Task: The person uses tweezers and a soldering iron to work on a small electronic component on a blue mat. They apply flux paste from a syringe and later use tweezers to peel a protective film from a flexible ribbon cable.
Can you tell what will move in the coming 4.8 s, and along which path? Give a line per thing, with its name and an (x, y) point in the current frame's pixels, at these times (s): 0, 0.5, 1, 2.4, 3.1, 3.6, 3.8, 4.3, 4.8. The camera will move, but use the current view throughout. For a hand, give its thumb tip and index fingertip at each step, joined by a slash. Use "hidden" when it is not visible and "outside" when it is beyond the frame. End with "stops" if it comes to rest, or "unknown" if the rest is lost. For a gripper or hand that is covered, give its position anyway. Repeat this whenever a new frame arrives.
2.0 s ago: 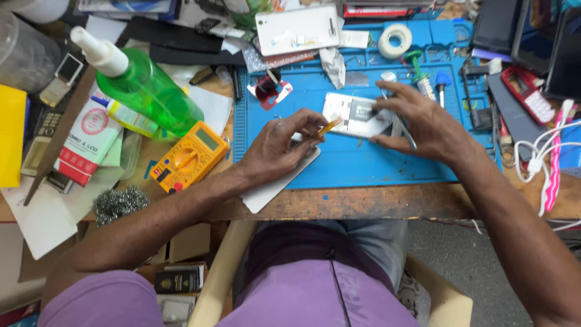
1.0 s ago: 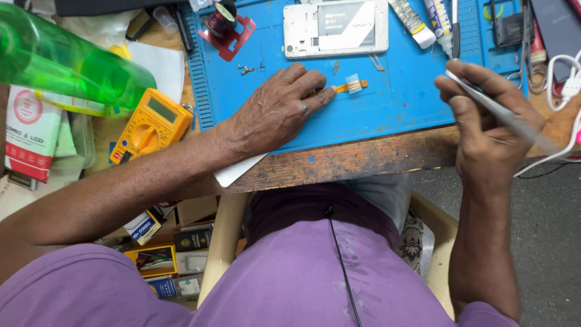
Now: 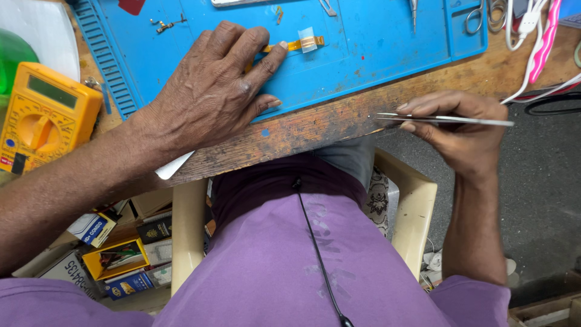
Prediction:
silver metal tweezers: (445, 119) (438, 106) (437, 107) (436, 111) (434, 112) (426, 86) (417, 81) (398, 106) (372, 131)
left hand: (278, 104)/(282, 47) (275, 104)/(280, 46) (273, 105)/(280, 47) (273, 105)/(280, 45) (274, 105)/(281, 47) (270, 110)/(279, 52) (270, 116)/(276, 54) stops
right hand: (407, 122)/(419, 112) (407, 119)/(414, 106) (405, 119)/(414, 109) (404, 122)/(412, 111) (404, 122)/(414, 111) (389, 91)/(404, 85) (376, 82)/(389, 78) (363, 99)/(375, 98) (345, 112)/(354, 109)

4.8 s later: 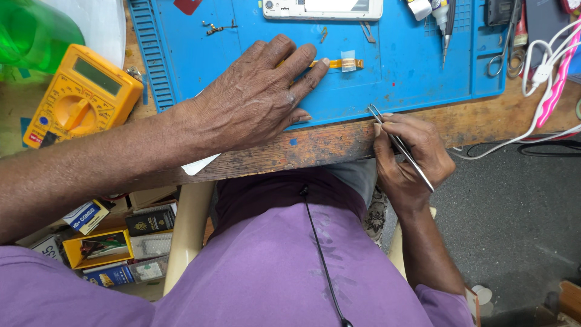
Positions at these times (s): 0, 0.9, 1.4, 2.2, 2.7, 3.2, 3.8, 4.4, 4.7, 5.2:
silver metal tweezers: (402, 148) (453, 112) (382, 104) (413, 77) (421, 71) (443, 97) (439, 98) (402, 126) (395, 125) (393, 125)
orange flex ribbon cable: (337, 64) (337, 64) (337, 64) (337, 64) hidden hidden hidden (308, 72) (304, 66) (304, 66)
flat white rounded panel: (202, 163) (202, 163) (202, 163) (202, 163) (202, 163) (202, 163) (202, 163) (213, 103) (207, 103) (207, 103)
left hand: (303, 121)/(322, 65) (302, 123)/(320, 65) (306, 126)/(319, 67) (312, 110)/(325, 61) (350, 89)/(344, 77) (336, 101)/(328, 102) (328, 110)/(335, 100) (298, 122)/(323, 108) (303, 127)/(328, 110) (306, 125)/(331, 110)
right hand: (377, 127)/(389, 126) (421, 100)/(436, 96) (350, 83)/(357, 83) (380, 66)/(391, 65) (396, 63)/(401, 61) (409, 82)/(420, 87) (401, 84)/(417, 86) (367, 114)/(373, 109) (359, 116)/(367, 111) (356, 116)/(363, 111)

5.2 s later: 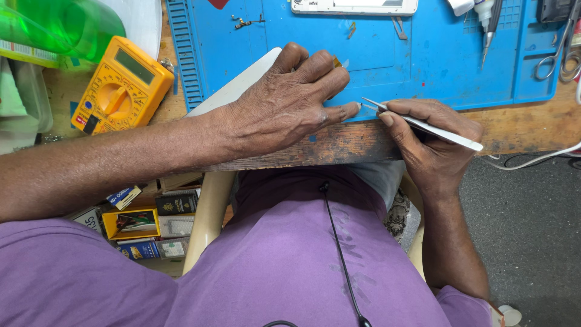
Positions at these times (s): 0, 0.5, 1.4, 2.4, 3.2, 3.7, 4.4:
left hand: (332, 120)/(359, 105) (326, 117)/(360, 102) (329, 109)/(349, 106) (326, 113)/(354, 104) (322, 117)/(345, 98) (318, 114)/(346, 99) (318, 111)/(353, 97)

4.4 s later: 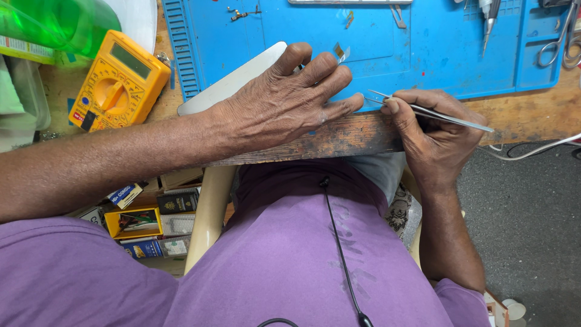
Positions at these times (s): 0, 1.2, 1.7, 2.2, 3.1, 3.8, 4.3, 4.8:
left hand: (322, 104)/(357, 90) (323, 107)/(360, 91) (324, 105)/(360, 91) (327, 106)/(359, 91) (326, 110)/(359, 97) (329, 103)/(356, 96) (327, 109)/(358, 98) (329, 108)/(368, 98)

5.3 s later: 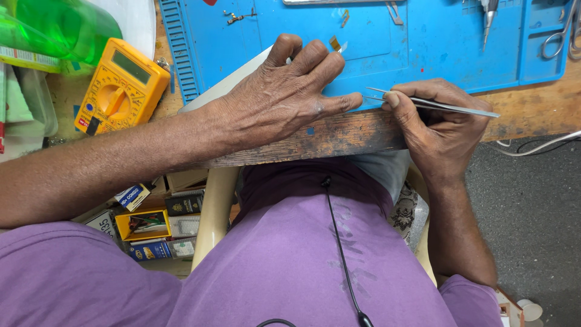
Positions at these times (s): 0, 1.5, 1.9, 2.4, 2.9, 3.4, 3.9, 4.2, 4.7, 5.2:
silver metal tweezers: (433, 104) (434, 102) (526, 73) (501, 19) stops
left hand: (321, 106)/(364, 97) (325, 103)/(367, 95) (318, 106)/(358, 99) (312, 124)/(356, 111) (321, 111)/(371, 103) (327, 111)/(372, 109) (317, 114)/(364, 103) (320, 110)/(366, 96) (316, 117)/(365, 100) (317, 113)/(362, 98)
right hand: (392, 93)/(397, 97) (395, 91)/(398, 93) (514, 50)/(494, 61) outside outside (566, 23)/(571, 7) outside outside outside outside

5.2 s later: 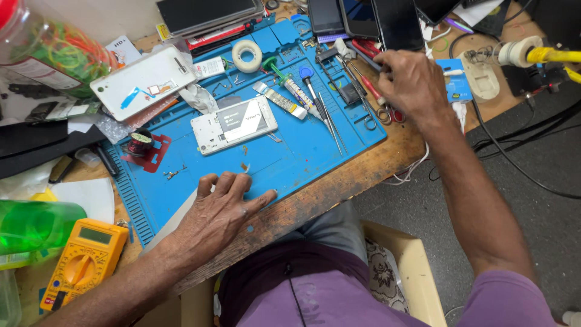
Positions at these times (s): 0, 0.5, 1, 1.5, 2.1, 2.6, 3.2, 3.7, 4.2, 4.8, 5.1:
small metal blade: (274, 137) (274, 137) hidden hidden hidden (296, 160) (297, 168) (281, 186) stops
left hand: (248, 214)/(273, 192) (249, 210)/(275, 193) (249, 200)/(273, 188) (249, 201)/(274, 189) (249, 202)/(272, 191) (251, 207)/(272, 191) (248, 203)/(274, 190) stops
right hand: (383, 74)/(378, 59) (327, 106)/(327, 101) (283, 130)/(287, 134) (287, 126)/(288, 129) (287, 129)/(285, 130) (309, 164)/(293, 150) (305, 172)/(307, 167) (292, 183)/(288, 176) stops

